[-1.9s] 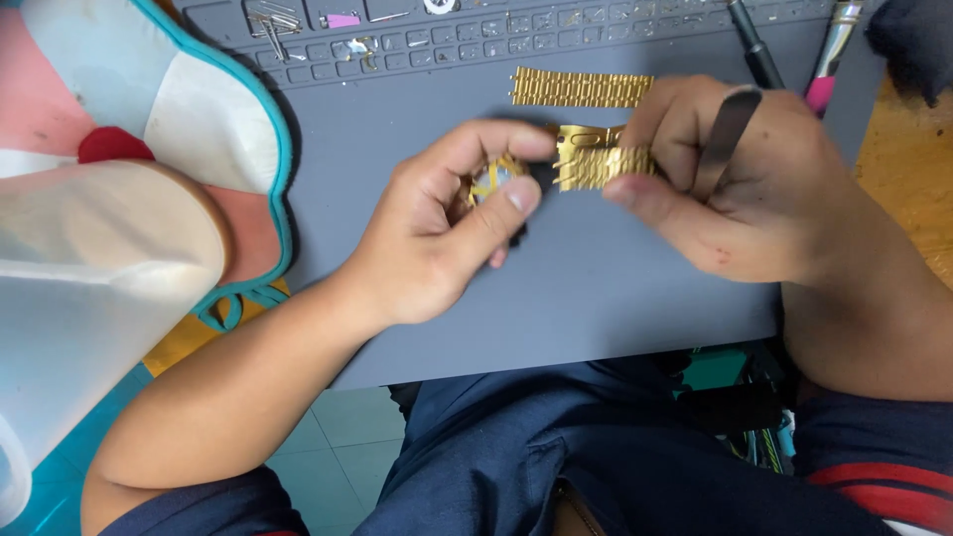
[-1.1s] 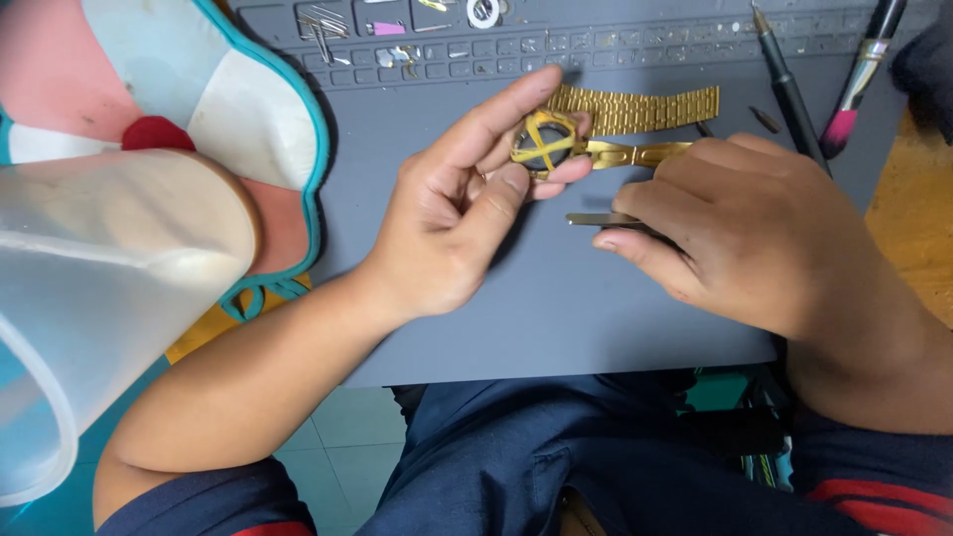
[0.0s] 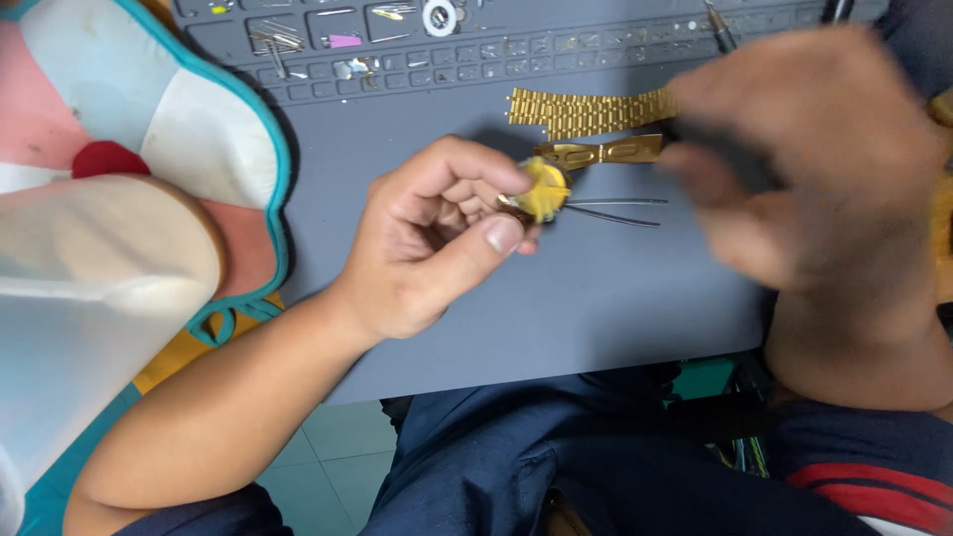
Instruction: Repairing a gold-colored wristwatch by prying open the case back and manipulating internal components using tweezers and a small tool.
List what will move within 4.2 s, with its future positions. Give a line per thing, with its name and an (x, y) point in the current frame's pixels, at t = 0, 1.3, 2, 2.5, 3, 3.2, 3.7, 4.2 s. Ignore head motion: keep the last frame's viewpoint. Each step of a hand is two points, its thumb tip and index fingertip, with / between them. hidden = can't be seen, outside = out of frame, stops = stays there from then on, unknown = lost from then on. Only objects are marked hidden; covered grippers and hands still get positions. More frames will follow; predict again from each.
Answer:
gold watch case: (542, 191) (543, 206) (549, 207) (548, 207) (549, 208) (537, 198) (524, 178) (517, 184)
black-handled pry tool: (722, 33) (722, 33) (722, 33) (722, 33) (722, 33) (771, 73) (698, 141) (600, 232)
yellow rubber band: (546, 188) (543, 208) (548, 210) (548, 210) (549, 210) (539, 200) (525, 186) (522, 189)
left hand: (514, 224)/(523, 188) (531, 225)/(534, 171) (535, 226)/(538, 173) (533, 225)/(536, 172) (537, 226)/(538, 174) (528, 221)/(514, 172) (519, 211)/(531, 145) (518, 219)/(507, 190)
right hand: (662, 147)/(676, 104) (715, 4)/(749, 79) (796, 2)/(830, 94) unknown

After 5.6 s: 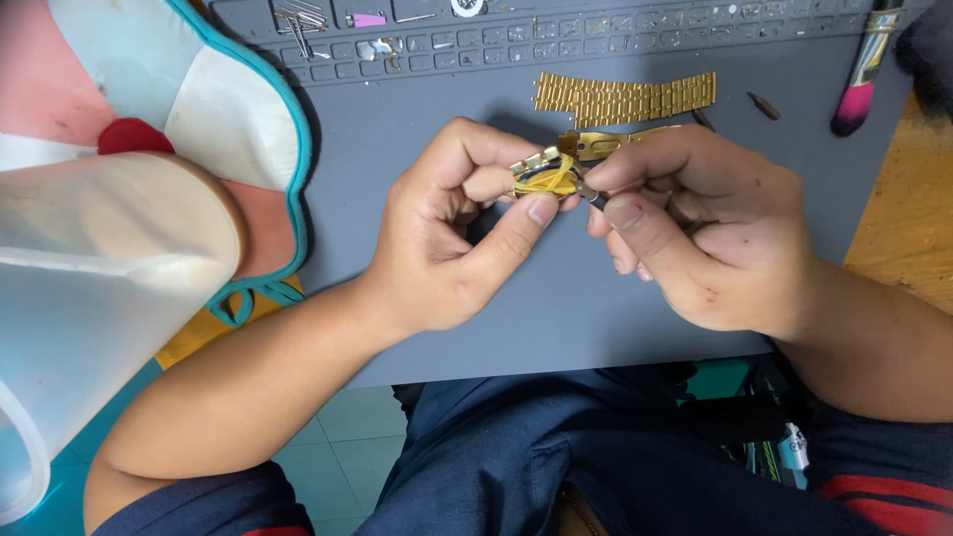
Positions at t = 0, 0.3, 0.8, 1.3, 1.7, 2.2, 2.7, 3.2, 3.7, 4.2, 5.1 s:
gold watch case: (545, 174) (549, 178) (559, 190) (583, 192) (584, 216) (580, 253) (565, 238) (565, 231) (557, 213) (555, 178) (558, 203)
black-handled pry tool: (625, 216) (620, 218) (625, 213) (645, 203) (661, 197) (688, 241) (666, 251) (665, 228) (661, 239) (656, 241) (658, 279)
yellow rubber band: (551, 179) (552, 182) (563, 196) (589, 191) (600, 204) (611, 248) (591, 243) (593, 225) (580, 228) (582, 223) (577, 247)
left hand: (546, 206)/(536, 172) (549, 210)/(540, 169) (558, 219)/(548, 180) (553, 211)/(576, 156) (555, 219)/(577, 181) (553, 234)/(599, 216) (540, 211)/(587, 198) (573, 251)/(601, 196) (557, 228)/(585, 182) (543, 195)/(569, 138) (539, 189)/(574, 183)
right hand: (616, 203)/(605, 180) (603, 206)/(599, 183) (616, 202)/(621, 178) (638, 185)/(637, 171) (656, 194)/(620, 165) (634, 245)/(631, 234) (626, 239)/(623, 232) (617, 229)/(626, 237) (614, 244)/(625, 248) (610, 250)/(627, 260) (627, 288)/(637, 294)

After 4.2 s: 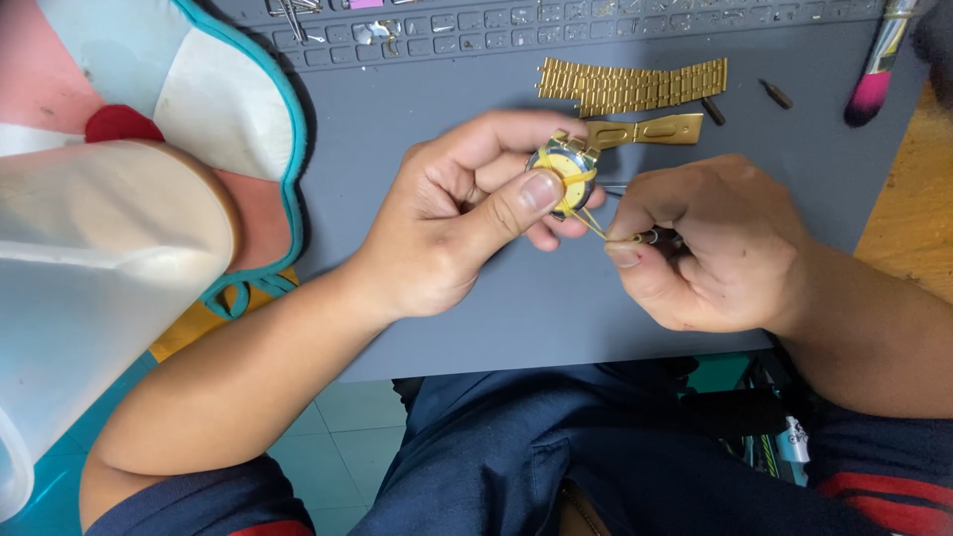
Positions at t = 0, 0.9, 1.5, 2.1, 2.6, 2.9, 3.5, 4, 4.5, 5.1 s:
gold watch case: (563, 174) (565, 200) (547, 181) (557, 182) (574, 230) (567, 224) (565, 220) (578, 208) (588, 207) (595, 242)
black-handled pry tool: (664, 238) (664, 277) (653, 259) (643, 244) (722, 229) (732, 238) (687, 252) (696, 249) (772, 240) (776, 237)
yellow rubber band: (590, 220) (585, 245) (564, 252) (567, 210) (589, 224) (604, 227) (579, 233) (588, 217) (608, 221) (633, 213)
left hand: (550, 192)/(577, 132) (546, 185)/(582, 179) (529, 165)/(566, 152) (545, 174)/(579, 113) (578, 250)/(610, 186) (569, 238)/(604, 195) (586, 269)/(614, 215) (569, 231)/(609, 177) (562, 226)/(610, 186) (572, 236)/(617, 193)
right hand: (618, 248)/(634, 258) (636, 290)/(646, 294) (583, 313)/(599, 298) (600, 228)/(599, 220) (640, 231)/(635, 228) (640, 218)/(650, 204) (617, 226)/(609, 237) (617, 223)/(616, 216) (692, 198)/(678, 202) (695, 194)/(690, 211)

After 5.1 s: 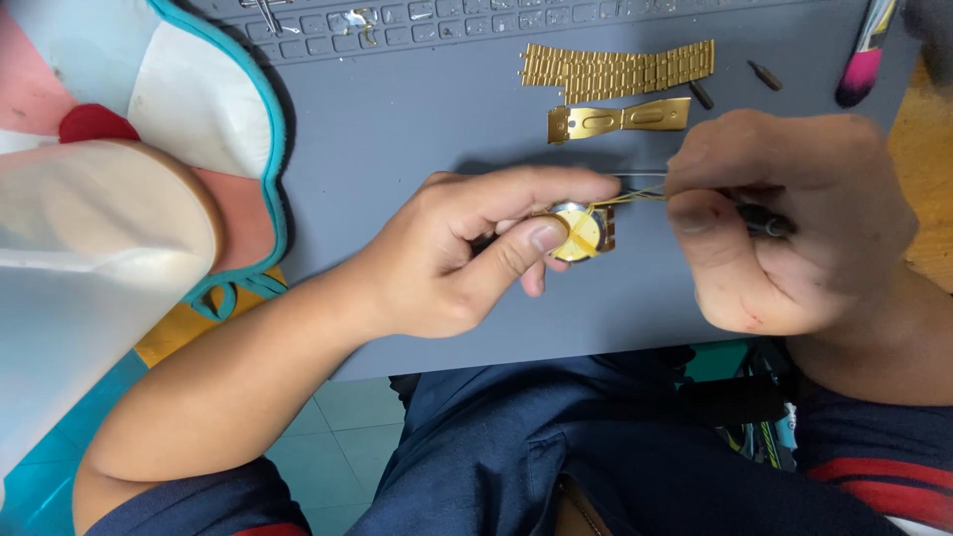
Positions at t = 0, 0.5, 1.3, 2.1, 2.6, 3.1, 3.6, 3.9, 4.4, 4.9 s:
gold watch case: (578, 232) (557, 220) (544, 198) (553, 210) (557, 245) (564, 201) (502, 118) (500, 126) (516, 157) (504, 147)
black-handled pry tool: (762, 222) (796, 244) hidden hidden hidden hidden hidden hidden hidden hidden
yellow rubber band: (616, 201) (629, 187) (611, 189) (576, 184) (589, 236) (609, 208) hidden hidden hidden hidden
yellow rubber band: hidden hidden hidden hidden hidden hidden (515, 111) (512, 121) (533, 154) (498, 147)
round steel case back: hidden hidden hidden hidden hidden hidden (496, 121) (493, 129) (512, 160) (506, 150)
left hand: (554, 226)/(600, 181) (540, 210)/(583, 175) (527, 190)/(555, 158) (539, 201)/(573, 172) (539, 214)/(595, 204) (558, 219)/(583, 199) (504, 143)/(510, 133) (497, 143)/(504, 133) (516, 177)/(520, 160) (472, 162)/(508, 124)
right hand: (679, 180)/(675, 198) (660, 213)/(697, 186) (621, 175)/(592, 210) (630, 189)/(605, 149) (641, 260)/(617, 256) (624, 234)/(626, 239) (644, 190)/(665, 215) (705, 131)/(713, 123) outside outside

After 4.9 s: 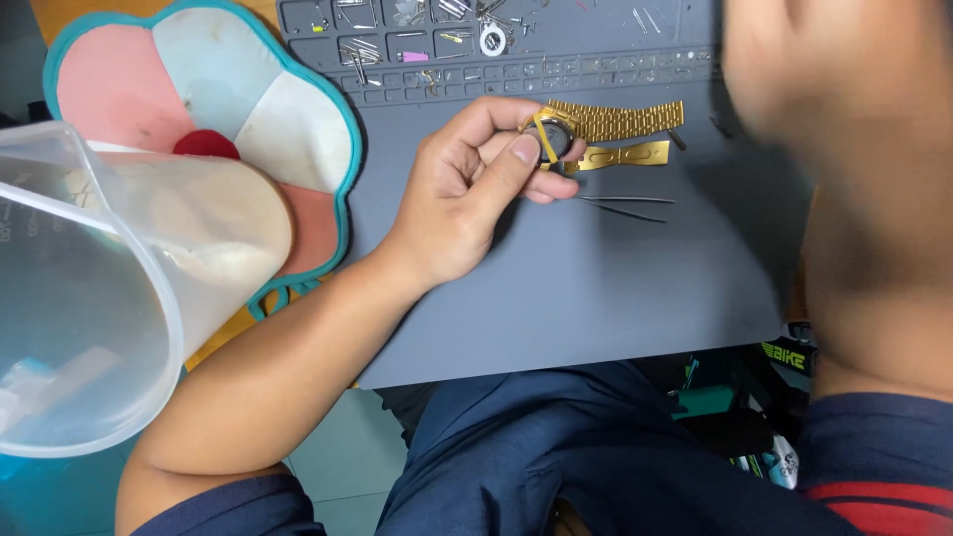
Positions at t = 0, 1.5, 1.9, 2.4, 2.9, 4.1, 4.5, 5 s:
gold watch case: (549, 138) (555, 133) (561, 154) (560, 153) (560, 157) (567, 186) (575, 209) (590, 215)
black-handled pry tool: hidden (623, 179) (615, 176) (610, 178) (605, 176) (627, 199) (645, 213) (651, 199)
yellow rubber band: (545, 138) (556, 133) (560, 153) (560, 151) (563, 156) (568, 192) (584, 216) (590, 215)
round steel case back: (551, 140) (555, 133) (561, 154) (559, 152) (561, 157) (567, 186) (576, 210) hidden
left hand: (530, 145)/(550, 125) (541, 146)/(559, 91) (564, 187)/(563, 107) (567, 181)/(567, 106) (567, 186)/(564, 112) (568, 212)/(589, 150) (572, 216)/(606, 187) (568, 223)/(588, 191)
right hand: outside (612, 178)/(613, 163) (614, 171)/(606, 164) (616, 174)/(602, 166) (615, 176)/(604, 166) (595, 206)/(608, 211) (621, 223)/(628, 217) (629, 207)/(620, 210)

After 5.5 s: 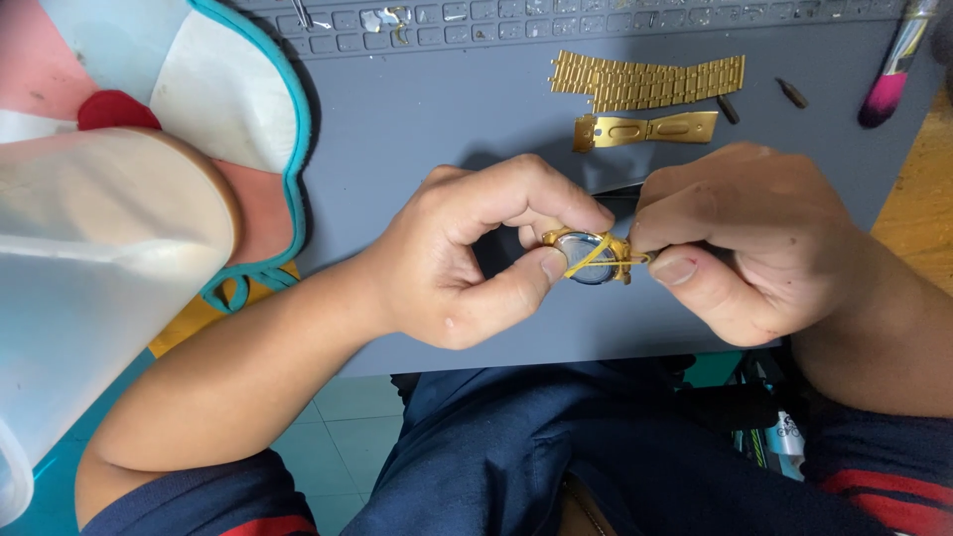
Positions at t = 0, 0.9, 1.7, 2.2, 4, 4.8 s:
gold watch case: (590, 256) (586, 167) (613, 194) (563, 184) (575, 164) (586, 142)
black-handled pry tool: (677, 252) (717, 222) (750, 198) (714, 228) hidden (775, 132)
yellow rubber band: (594, 256) (586, 169) (636, 183) (615, 199) hidden hidden
round steel case back: hidden (586, 170) (611, 201) (563, 186) (579, 168) (697, 90)
left hand: (562, 245)/(597, 222) (574, 210)/(560, 118) (583, 214)/(608, 155) (549, 181)/(583, 161) (554, 178)/(578, 137) (567, 157)/(590, 119)
right hand: (664, 255)/(633, 257) (607, 223)/(647, 189) (681, 165)/(700, 207) (655, 206)/(690, 215) unknown

